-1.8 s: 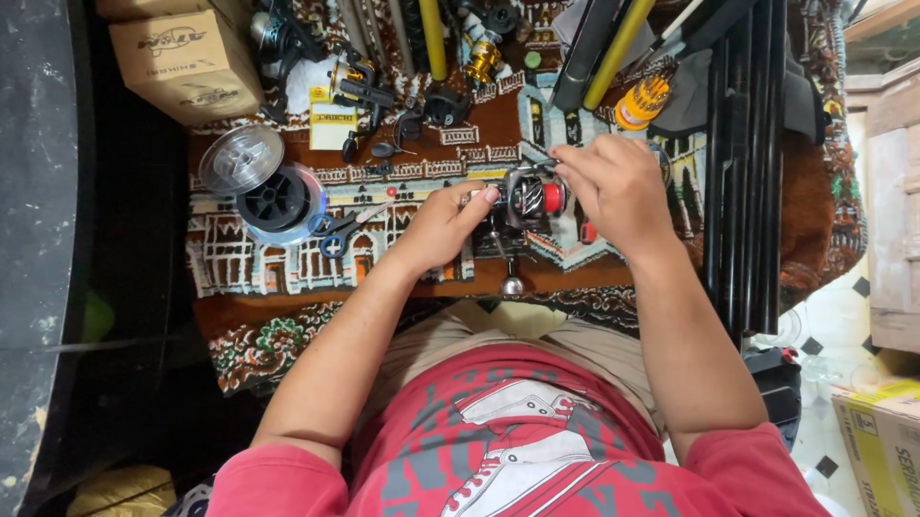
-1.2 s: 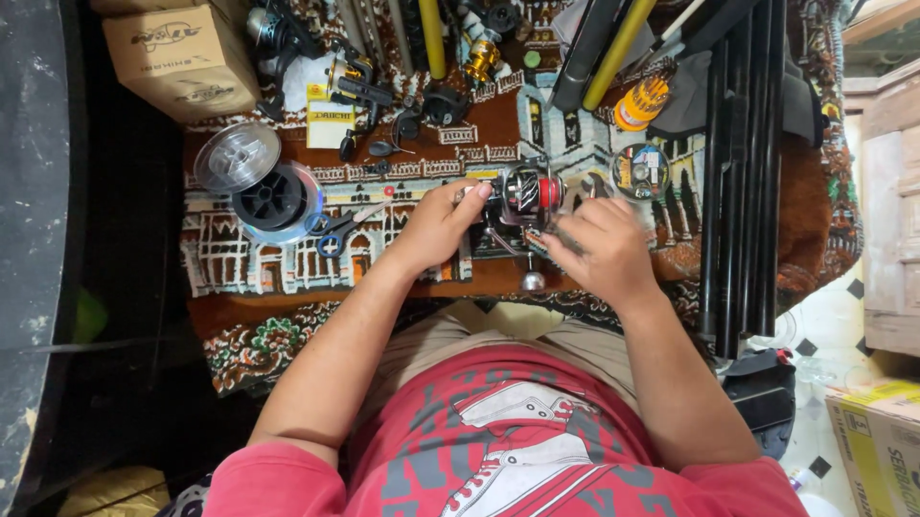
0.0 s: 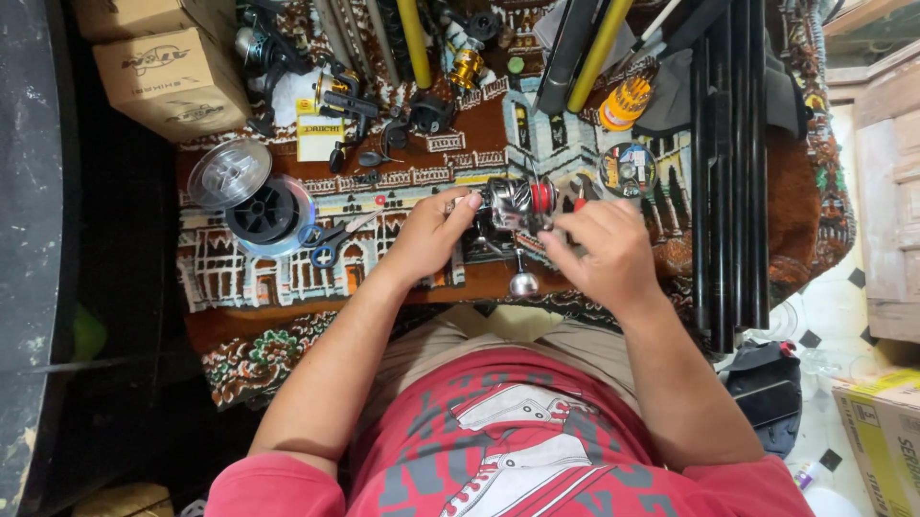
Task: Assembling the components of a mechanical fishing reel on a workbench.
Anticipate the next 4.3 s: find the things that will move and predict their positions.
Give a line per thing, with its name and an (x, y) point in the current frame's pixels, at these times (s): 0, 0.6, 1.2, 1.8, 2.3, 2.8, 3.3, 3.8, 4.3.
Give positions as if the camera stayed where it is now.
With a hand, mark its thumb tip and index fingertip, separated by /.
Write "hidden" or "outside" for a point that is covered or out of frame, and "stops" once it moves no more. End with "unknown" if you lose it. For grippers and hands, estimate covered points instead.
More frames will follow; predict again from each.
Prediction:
right hand: (541, 231)/(551, 222) (543, 187)/(540, 195) (552, 218)/(555, 206) (542, 200)/(539, 204) (541, 228)/(550, 228) (551, 174)/(534, 156) (522, 269)/(545, 235) (549, 200)/(546, 189) (561, 159)/(540, 144)

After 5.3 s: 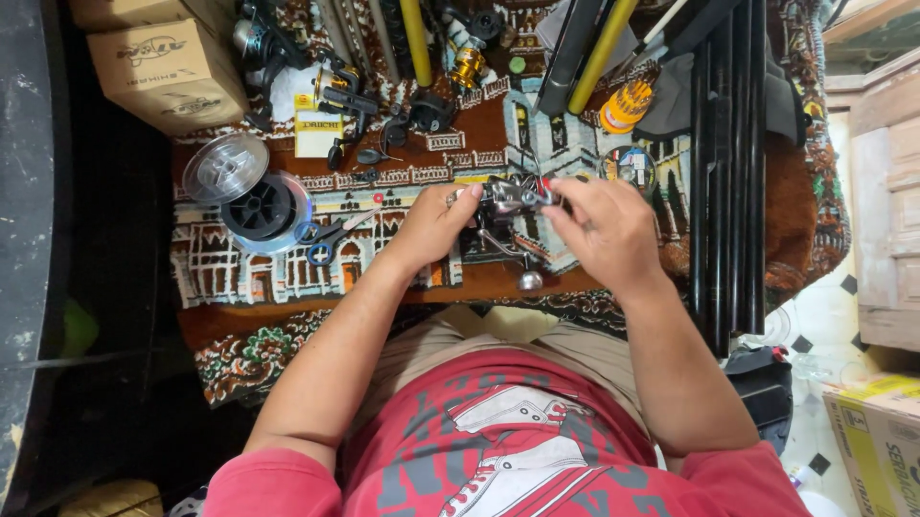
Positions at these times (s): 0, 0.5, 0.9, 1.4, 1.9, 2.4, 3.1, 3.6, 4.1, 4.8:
right hand: (553, 206)/(551, 190) (547, 179)/(532, 173) (540, 232)/(547, 234) (543, 162)/(536, 152) (529, 232)/(548, 236) (541, 174)/(538, 160) (530, 228)/(539, 224) (538, 171)/(538, 154) (539, 204)/(542, 207) (544, 176)/(545, 165)

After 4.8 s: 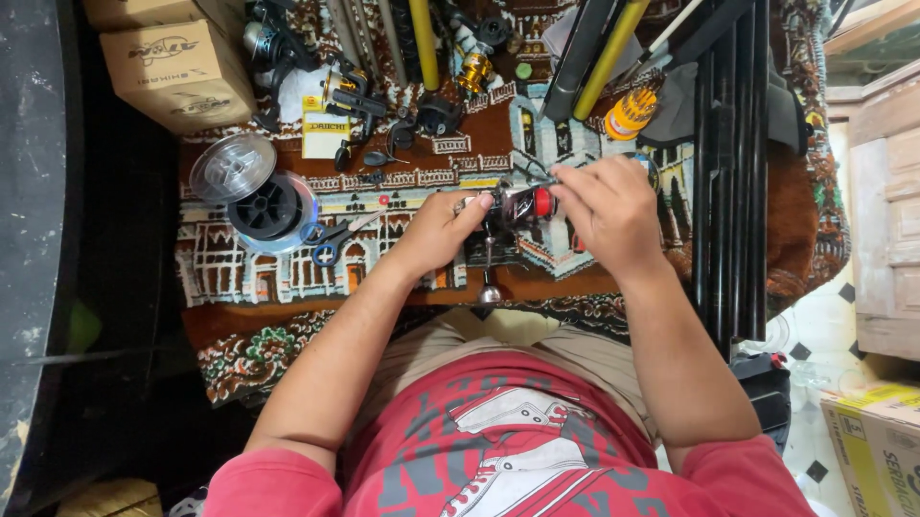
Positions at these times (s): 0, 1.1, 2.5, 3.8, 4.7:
right hand: (552, 181)/(553, 170) (556, 212)/(553, 206) (553, 201)/(559, 194) (553, 238)/(562, 228) (550, 245)/(557, 241)

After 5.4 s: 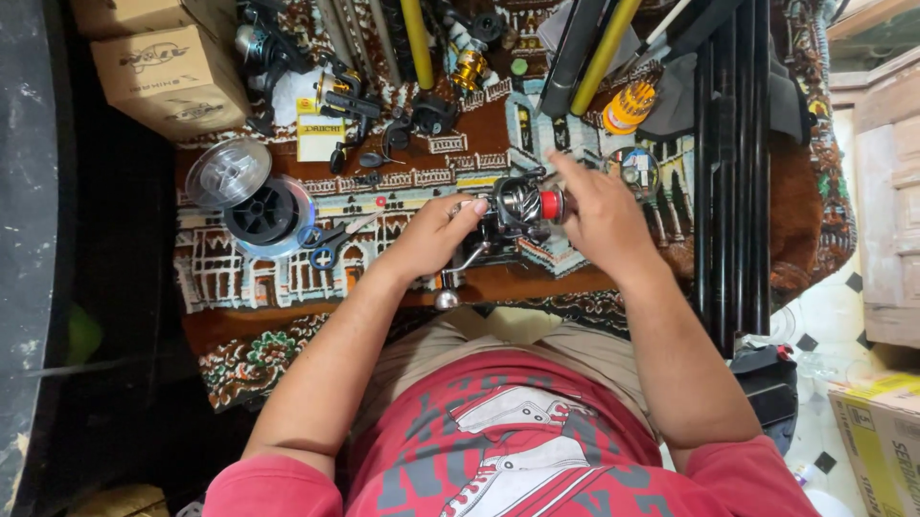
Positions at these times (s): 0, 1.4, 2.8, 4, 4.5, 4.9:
left hand: (479, 207)/(480, 228) (478, 201)/(472, 231) (475, 199)/(468, 230) (474, 196)/(484, 212) (473, 197)/(485, 193) (471, 207)/(486, 198)
right hand: (563, 197)/(542, 152) (550, 170)/(538, 172) (554, 207)/(556, 217) (553, 216)/(554, 210) (532, 241)/(544, 233) (541, 243)/(551, 235)

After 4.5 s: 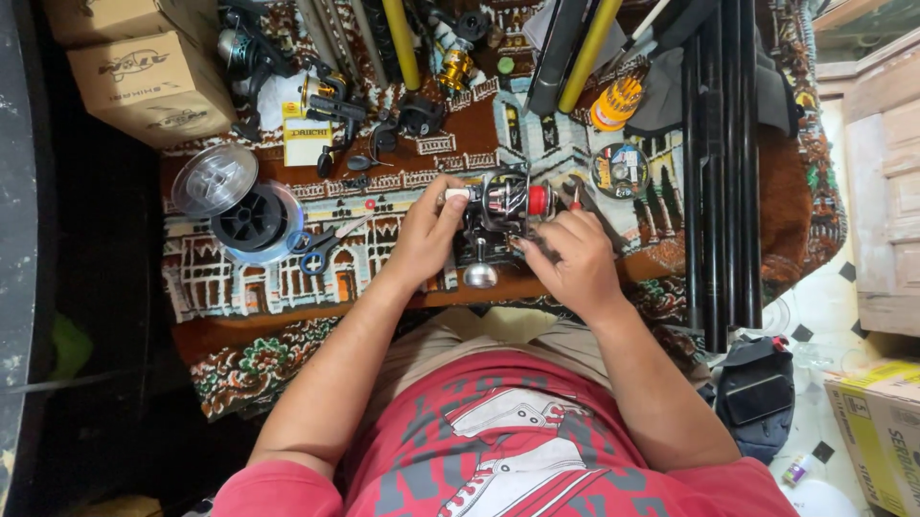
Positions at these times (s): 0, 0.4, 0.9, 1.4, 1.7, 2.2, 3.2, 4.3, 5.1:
left hand: (461, 198)/(473, 194) (459, 207)/(474, 198) (457, 199)/(471, 184) (466, 197)/(459, 238) (466, 201)/(462, 238) (461, 197)/(455, 237) stops
right hand: (520, 240)/(533, 232) (529, 242)/(539, 234) (524, 237)/(532, 234) (521, 249)/(539, 239) (536, 187)/(534, 179) (529, 236)/(529, 240) (515, 243)/(544, 251) (524, 247)/(536, 240) (520, 247)/(529, 241)

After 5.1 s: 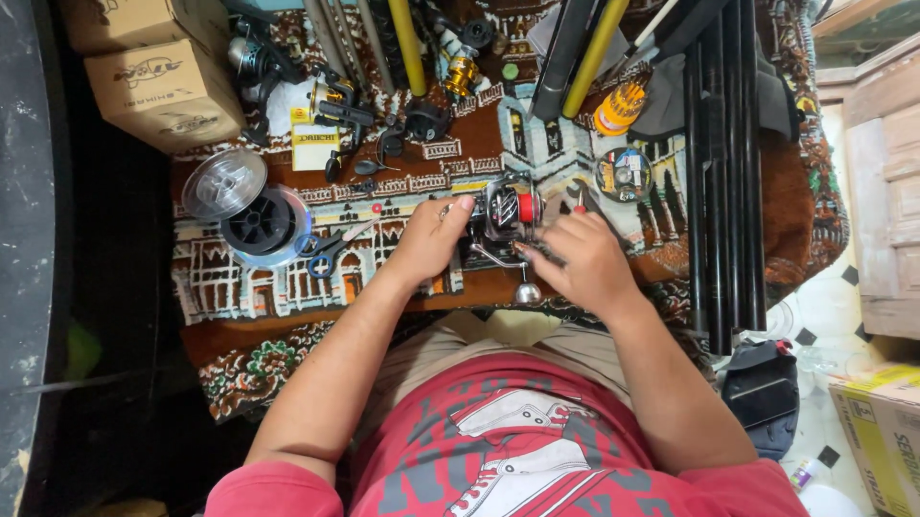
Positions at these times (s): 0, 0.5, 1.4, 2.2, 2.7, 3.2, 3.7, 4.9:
right hand: (525, 249)/(534, 244) (540, 179)/(530, 171) (541, 196)/(536, 182) (538, 223)/(545, 203) (528, 227)/(542, 224) (543, 208)/(546, 203) (533, 227)/(543, 231) (532, 249)/(541, 244)

